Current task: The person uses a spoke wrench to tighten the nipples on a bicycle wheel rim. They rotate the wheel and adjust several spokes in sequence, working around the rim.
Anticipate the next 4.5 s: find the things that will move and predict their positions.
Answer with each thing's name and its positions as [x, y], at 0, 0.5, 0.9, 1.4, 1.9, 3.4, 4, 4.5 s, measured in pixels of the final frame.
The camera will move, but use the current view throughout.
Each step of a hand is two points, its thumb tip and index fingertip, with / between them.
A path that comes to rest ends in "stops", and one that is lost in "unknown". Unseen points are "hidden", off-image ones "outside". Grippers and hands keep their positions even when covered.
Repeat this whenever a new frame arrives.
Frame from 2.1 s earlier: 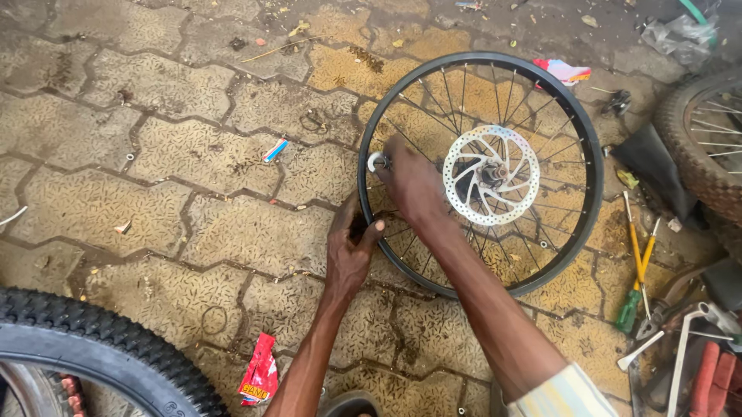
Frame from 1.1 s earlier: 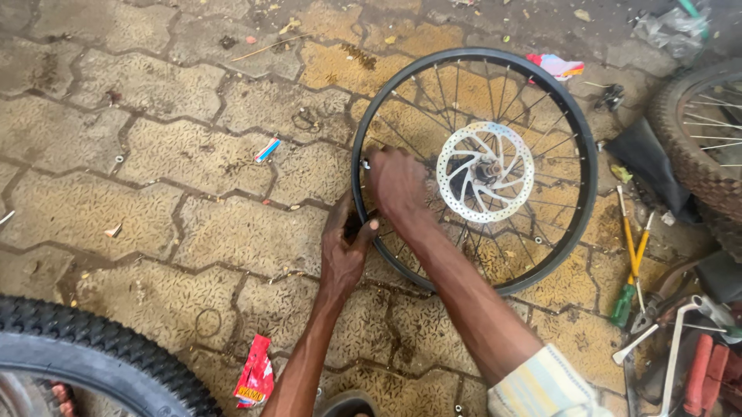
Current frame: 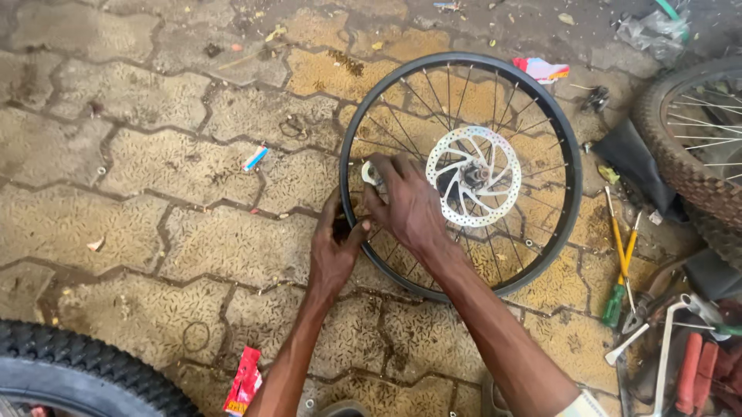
small round silver spoke wrench: [372, 173] [365, 191] [365, 192] [364, 193] [364, 193] [367, 182] stops
left hand: [369, 222]/[342, 185] [367, 224]/[344, 187] [364, 222]/[344, 186] [364, 220]/[345, 183] [366, 224]/[342, 186] [371, 230]/[354, 211] stops
right hand: [369, 183]/[374, 155] [371, 199]/[370, 194] [371, 199]/[369, 179] [376, 202]/[374, 192] [371, 208]/[371, 189] [364, 189]/[373, 179] [374, 192]/[372, 182] [374, 192]/[374, 187]

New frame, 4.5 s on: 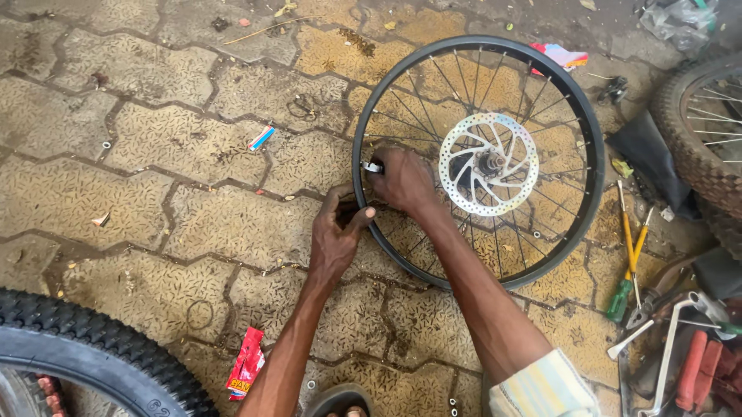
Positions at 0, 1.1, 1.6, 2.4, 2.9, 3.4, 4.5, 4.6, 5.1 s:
small round silver spoke wrench: [372, 167] [371, 165] [385, 157] [372, 182] [371, 173] stops
left hand: [375, 213]/[358, 190] [372, 211]/[357, 187] [366, 205]/[350, 183] [376, 217]/[351, 173] stops
right hand: [381, 176]/[381, 171] [369, 178]/[374, 171] [377, 172]/[390, 165] [377, 191]/[384, 175] [366, 191]/[373, 158] [363, 179]/[366, 169] [378, 189]/[384, 176] [358, 183]/[366, 161] [367, 173]/[377, 164]

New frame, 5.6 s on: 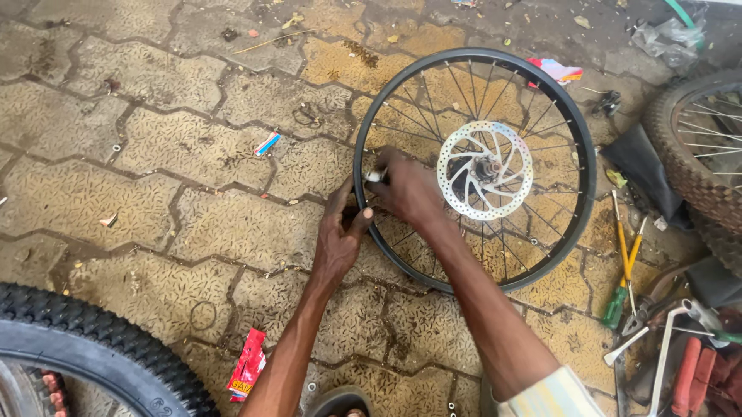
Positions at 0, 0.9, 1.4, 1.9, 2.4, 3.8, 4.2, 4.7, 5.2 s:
small round silver spoke wrench: [374, 176] [376, 177] [386, 181] [373, 189] [375, 192] stops
left hand: [370, 212]/[353, 174] [369, 211]/[355, 173] [364, 192]/[345, 167] [377, 219]/[356, 193] [379, 218]/[360, 195] [381, 218]/[361, 197] [381, 216]/[360, 194] stops
right hand: [379, 189]/[386, 176] [371, 190]/[381, 182] [384, 197]/[381, 170] [371, 190]/[376, 182] [388, 179]/[392, 182] [380, 196]/[379, 184] [374, 202]/[375, 185] [375, 187]/[380, 179] [398, 181]/[393, 177]

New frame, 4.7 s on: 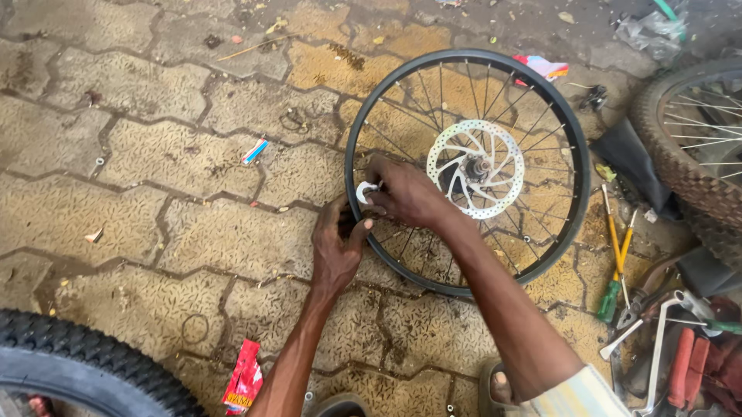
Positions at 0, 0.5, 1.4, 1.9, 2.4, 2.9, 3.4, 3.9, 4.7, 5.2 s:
small round silver spoke wrench: [366, 192] [368, 194] [364, 191] [368, 175] [357, 177] stops
left hand: [369, 219]/[351, 194] [368, 217]/[347, 193] [368, 217]/[351, 196] [372, 226]/[337, 180] stops
right hand: [362, 191]/[367, 183] [385, 184]/[380, 180] [367, 201]/[372, 195] [371, 185]/[367, 163] [379, 172]/[377, 180] [379, 173]/[380, 176] [376, 168]/[369, 163] [370, 176]/[370, 169] [365, 185]/[358, 164] [363, 184]/[356, 163]

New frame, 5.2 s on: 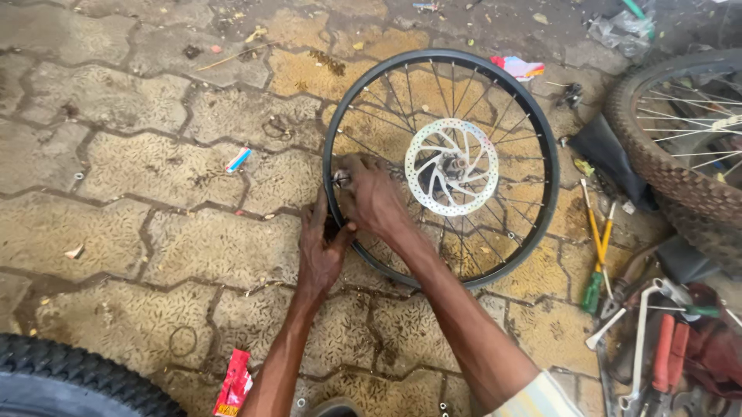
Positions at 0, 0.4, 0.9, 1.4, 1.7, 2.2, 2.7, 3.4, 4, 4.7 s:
small round silver spoke wrench: [341, 178] [339, 187] [339, 185] [340, 187] [342, 182] [355, 187] [348, 199] [349, 193] stops
right hand: [347, 190]/[339, 170] [346, 190]/[340, 174] [355, 188]/[346, 173] [345, 186]/[346, 174] [347, 190]/[350, 176] [356, 196]/[354, 175] [357, 200]/[356, 201] [353, 200]/[349, 180] [354, 205]/[351, 184] [366, 204]/[357, 193]

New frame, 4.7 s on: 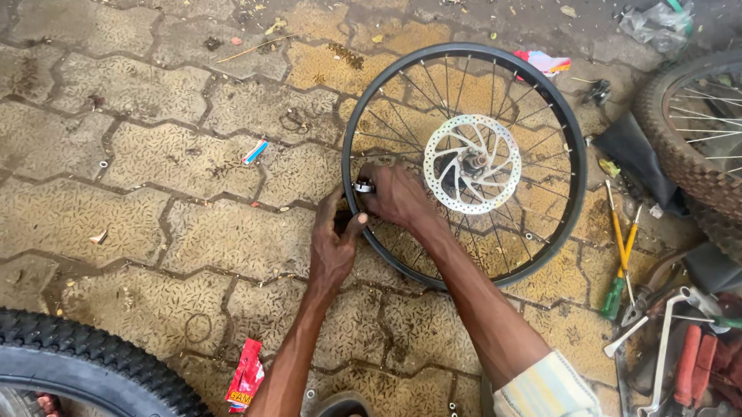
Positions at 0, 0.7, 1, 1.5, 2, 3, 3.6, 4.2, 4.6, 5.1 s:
black bicycle wheel with silver brake disc: [464, 166] [463, 168] [461, 169] [464, 168] [462, 167] [459, 165] [458, 167] [467, 166] [435, 167] [508, 122]
small round silver spoke wrench: [364, 186] [363, 186] [361, 185] [365, 185] [362, 190] [360, 188] [371, 181] [370, 175] [435, 172] [550, 163]
left hand: [362, 219]/[343, 184] [361, 218]/[343, 185] [359, 219]/[342, 186] [358, 220]/[342, 185] [362, 217]/[342, 185] [358, 216]/[340, 183] [356, 199]/[332, 173] [373, 218]/[339, 176] [354, 143]/[339, 139] [446, 105]/[422, 78]
right hand: [381, 199]/[372, 188] [372, 193]/[372, 178] [357, 195]/[352, 178] [367, 198]/[372, 177] [371, 195]/[365, 186] [357, 200]/[356, 184] [371, 190]/[365, 164] [378, 178]/[377, 178] [443, 185]/[439, 175] [545, 180]/[541, 172]

